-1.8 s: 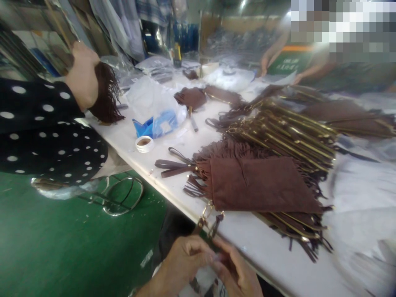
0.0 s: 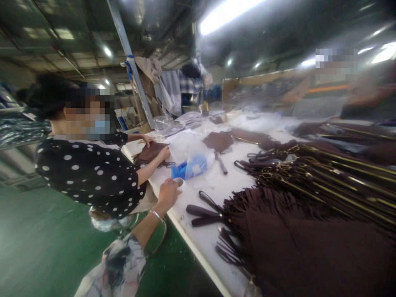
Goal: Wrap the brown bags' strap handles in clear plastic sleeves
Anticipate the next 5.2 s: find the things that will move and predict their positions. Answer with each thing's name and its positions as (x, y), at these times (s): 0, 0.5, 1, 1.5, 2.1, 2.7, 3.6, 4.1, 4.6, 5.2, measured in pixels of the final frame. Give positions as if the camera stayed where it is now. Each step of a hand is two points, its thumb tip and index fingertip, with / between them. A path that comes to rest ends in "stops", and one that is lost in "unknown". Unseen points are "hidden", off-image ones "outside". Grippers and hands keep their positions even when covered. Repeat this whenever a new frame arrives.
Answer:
brown fringed bag with strap: (319, 254) (319, 254) (319, 254) (319, 254) (319, 254) (328, 267) stops
left hand: (182, 190)/(179, 189) (181, 177)/(180, 182) outside outside outside outside outside outside outside outside

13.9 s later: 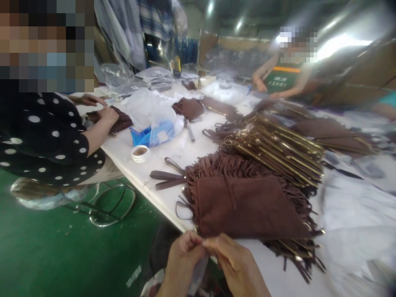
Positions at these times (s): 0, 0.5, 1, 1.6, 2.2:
clear plastic sleeve: (199, 268) (201, 271) (204, 269) (208, 275) (208, 282)
left hand: (207, 246)/(203, 247) (209, 256)/(207, 251) (204, 243)/(203, 252) (207, 245)/(205, 254) (208, 253)/(204, 260)
right hand: (218, 252)/(202, 251) (214, 247)/(201, 235) (218, 249)/(210, 236) (217, 250)/(216, 242) (220, 249)/(222, 250)

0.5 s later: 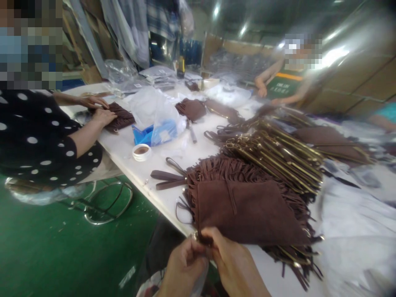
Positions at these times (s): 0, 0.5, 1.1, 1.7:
clear plastic sleeve: (201, 275) (204, 273) (208, 280) (208, 286)
left hand: (210, 260)/(208, 255) (205, 247)/(203, 255) (208, 249)/(205, 257) (209, 257)/(203, 264)
right hand: (215, 251)/(202, 238) (218, 253)/(211, 240) (218, 254)/(216, 246) (220, 253)/(222, 254)

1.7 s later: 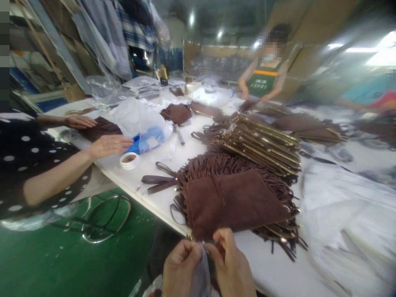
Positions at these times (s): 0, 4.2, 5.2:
brown fringed bag with strap: (230, 202) (228, 201) (233, 190)
clear plastic sleeve: (202, 272) (201, 265) (195, 241)
left hand: (200, 245)/(198, 254) (197, 244)/(206, 247) unknown
right hand: (211, 241)/(213, 241) (225, 238)/(225, 219) (213, 208)/(216, 195)

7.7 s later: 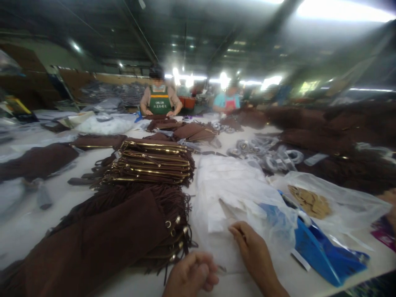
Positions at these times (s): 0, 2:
clear plastic sleeve: (229, 214) outside
right hand: (232, 229)/(232, 237) outside

